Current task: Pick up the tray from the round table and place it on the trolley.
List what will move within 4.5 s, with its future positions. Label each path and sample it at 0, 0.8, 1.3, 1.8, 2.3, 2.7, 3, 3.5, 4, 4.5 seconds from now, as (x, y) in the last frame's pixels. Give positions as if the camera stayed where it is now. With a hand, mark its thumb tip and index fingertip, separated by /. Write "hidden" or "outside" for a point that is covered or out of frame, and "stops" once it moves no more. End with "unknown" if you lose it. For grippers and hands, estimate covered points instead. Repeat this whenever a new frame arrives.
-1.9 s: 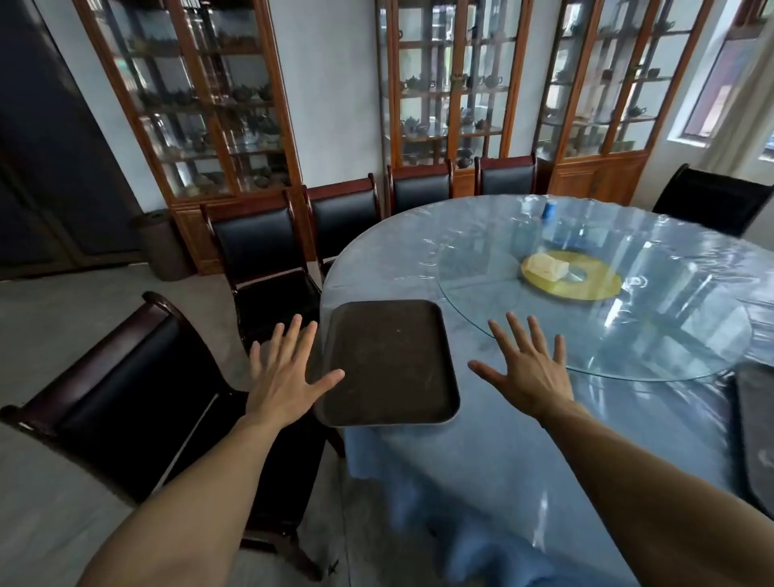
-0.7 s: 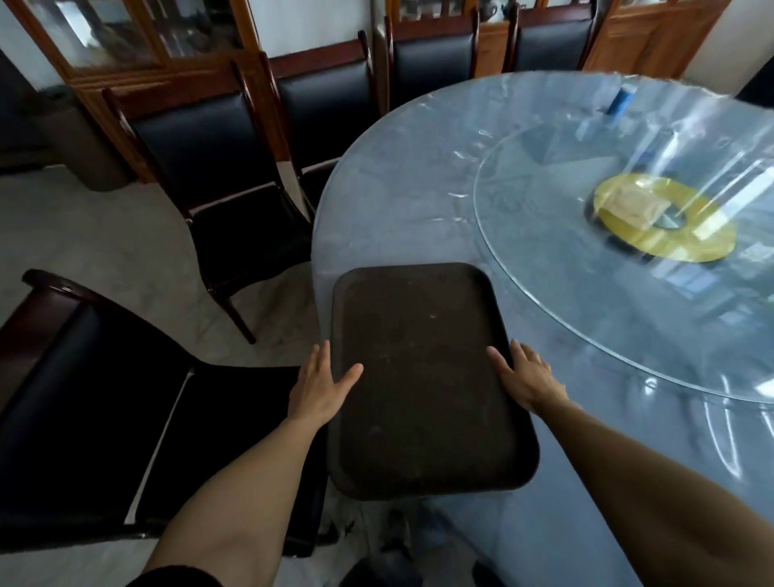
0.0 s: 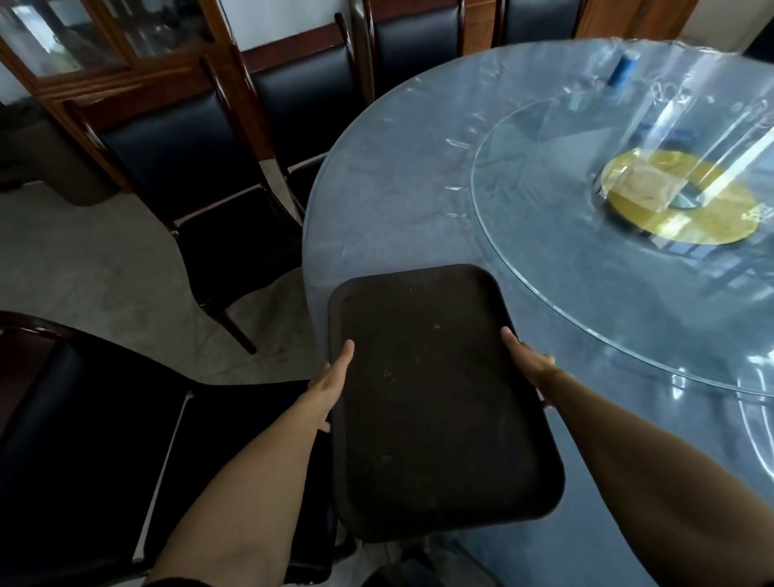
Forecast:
dark brown serving tray: (435, 393) (465, 370) (611, 405) outside hidden hidden hidden hidden hidden hidden
left hand: (351, 335)/(338, 369) (373, 276)/(370, 323) (521, 262)/(497, 325) outside unknown
right hand: (500, 321)/(520, 344) (603, 298)/(573, 337) outside unknown

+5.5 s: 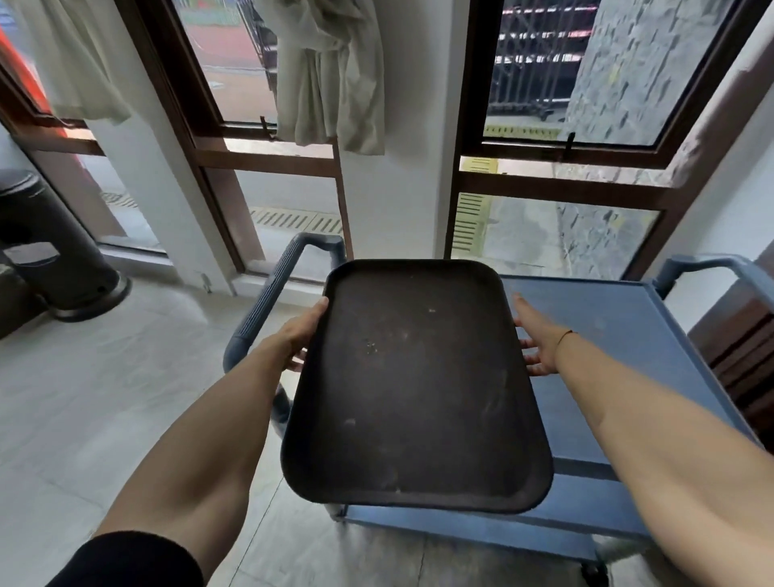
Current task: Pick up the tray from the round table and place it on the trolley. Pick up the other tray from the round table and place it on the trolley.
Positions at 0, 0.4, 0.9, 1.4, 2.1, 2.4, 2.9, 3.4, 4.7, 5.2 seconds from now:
dark brown serving tray: (416, 373) (401, 372) (394, 372) (395, 373) (408, 380) stops
left hand: (326, 294)/(334, 333) (331, 310)/(335, 342) (334, 315)/(326, 345) (336, 317)/(325, 344) (336, 310)/(320, 305) (343, 316)/(317, 294) (295, 375)/(242, 346) outside unknown
right hand: (510, 287)/(496, 330) (496, 309)/(479, 336) (483, 323)/(470, 344) (478, 323)/(469, 352) (449, 307)/(465, 299) (458, 298)/(472, 272) (431, 310)/(429, 270) (255, 474)/(237, 402) unknown

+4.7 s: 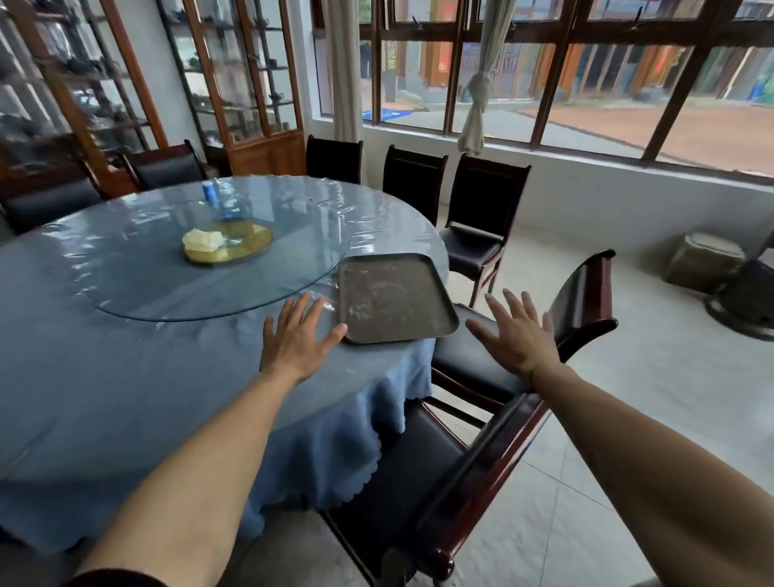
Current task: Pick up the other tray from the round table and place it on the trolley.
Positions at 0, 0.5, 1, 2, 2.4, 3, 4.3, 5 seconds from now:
dark brown serving tray with white smudges: (394, 297) (394, 297) (394, 297) (404, 298) (409, 279) (414, 262) (650, 330) outside
left hand: (342, 323)/(319, 295) (363, 277)/(340, 264) (358, 286)/(338, 278) (359, 265)/(338, 284) (361, 239)/(342, 275) (347, 212)/(343, 254) (558, 218)/(523, 274) outside
right hand: (470, 317)/(489, 291) (454, 265)/(465, 253) (434, 275)/(445, 273) (438, 258)/(447, 277) (448, 232)/(450, 258) (476, 209)/(468, 237) outside unknown

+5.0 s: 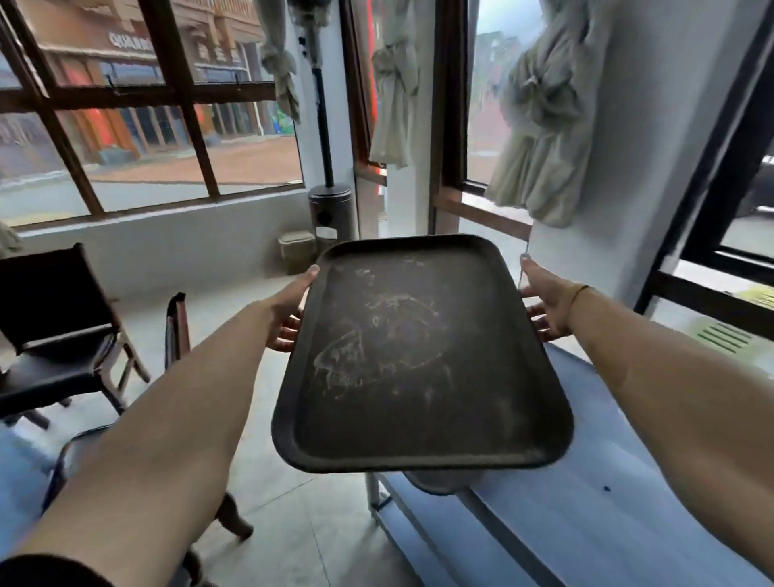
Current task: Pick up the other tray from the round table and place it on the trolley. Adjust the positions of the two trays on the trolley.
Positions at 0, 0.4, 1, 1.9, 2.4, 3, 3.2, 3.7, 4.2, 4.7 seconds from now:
dark brown serving tray with white smudges: (417, 344) (553, 364) (700, 444) (663, 561) stops
left hand: (327, 265)/(323, 322) (471, 264)/(452, 322) (604, 316)/(580, 365) (593, 424)/(570, 451) (587, 435)/(565, 457) (557, 412)/(529, 413) (500, 400)/(478, 389) (401, 384)/(387, 368) (379, 397)/(386, 375) (361, 434)/(399, 404)
right hand: (528, 252)/(511, 300) (719, 289)/(674, 341) outside outside outside (725, 492)/(750, 507) (629, 438)/(649, 441) (488, 390)/(506, 381) (426, 404)/(450, 395) (368, 447)/(414, 423)

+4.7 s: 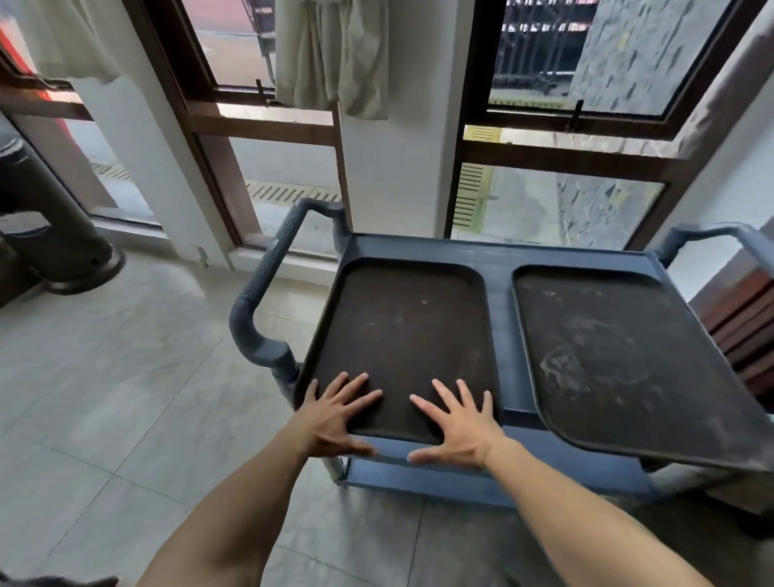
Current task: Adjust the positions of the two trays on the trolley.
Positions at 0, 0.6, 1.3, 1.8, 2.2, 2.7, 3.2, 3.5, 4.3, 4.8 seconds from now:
dark brown serving tray: (405, 343) (402, 334) (406, 306) (407, 305) (407, 304) (405, 311) stops
left hand: (380, 452)/(380, 388) (377, 427)/(382, 375) (384, 383)/(387, 342) (385, 385)/(385, 343) (361, 407)/(381, 356) (361, 398)/(381, 367) (386, 417)/(382, 371) (441, 411)/(422, 358) (652, 459)/(610, 390) (617, 463)/(611, 396)
right hand: (409, 460)/(413, 395) (404, 432)/(404, 382) (411, 388)/(407, 347) (409, 389)/(408, 350) (420, 415)/(407, 363) (426, 406)/(406, 373) (419, 417)/(418, 376) (476, 401)/(475, 358) (719, 461)/(680, 402) (700, 477)/(677, 416)

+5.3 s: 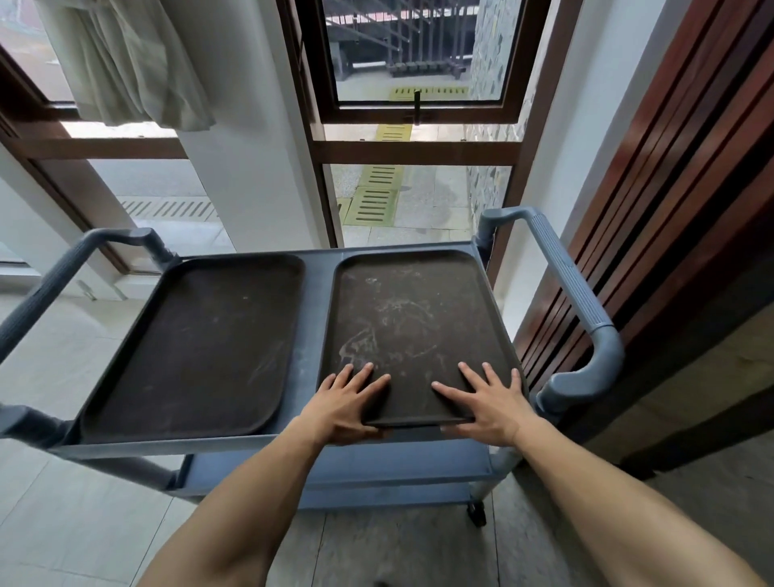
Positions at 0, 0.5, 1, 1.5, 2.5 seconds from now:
dark brown serving tray with white smudges: (414, 334) (415, 316) (414, 314) (416, 317) (417, 334)
left hand: (387, 430)/(387, 369) (385, 412)/(387, 355) (398, 410)/(386, 363) (377, 441)/(388, 382) (373, 465)/(383, 409)
right hand: (440, 424)/(434, 377) (435, 403)/(431, 360) (435, 419)/(435, 374) (453, 435)/(438, 380) (441, 442)/(449, 400)

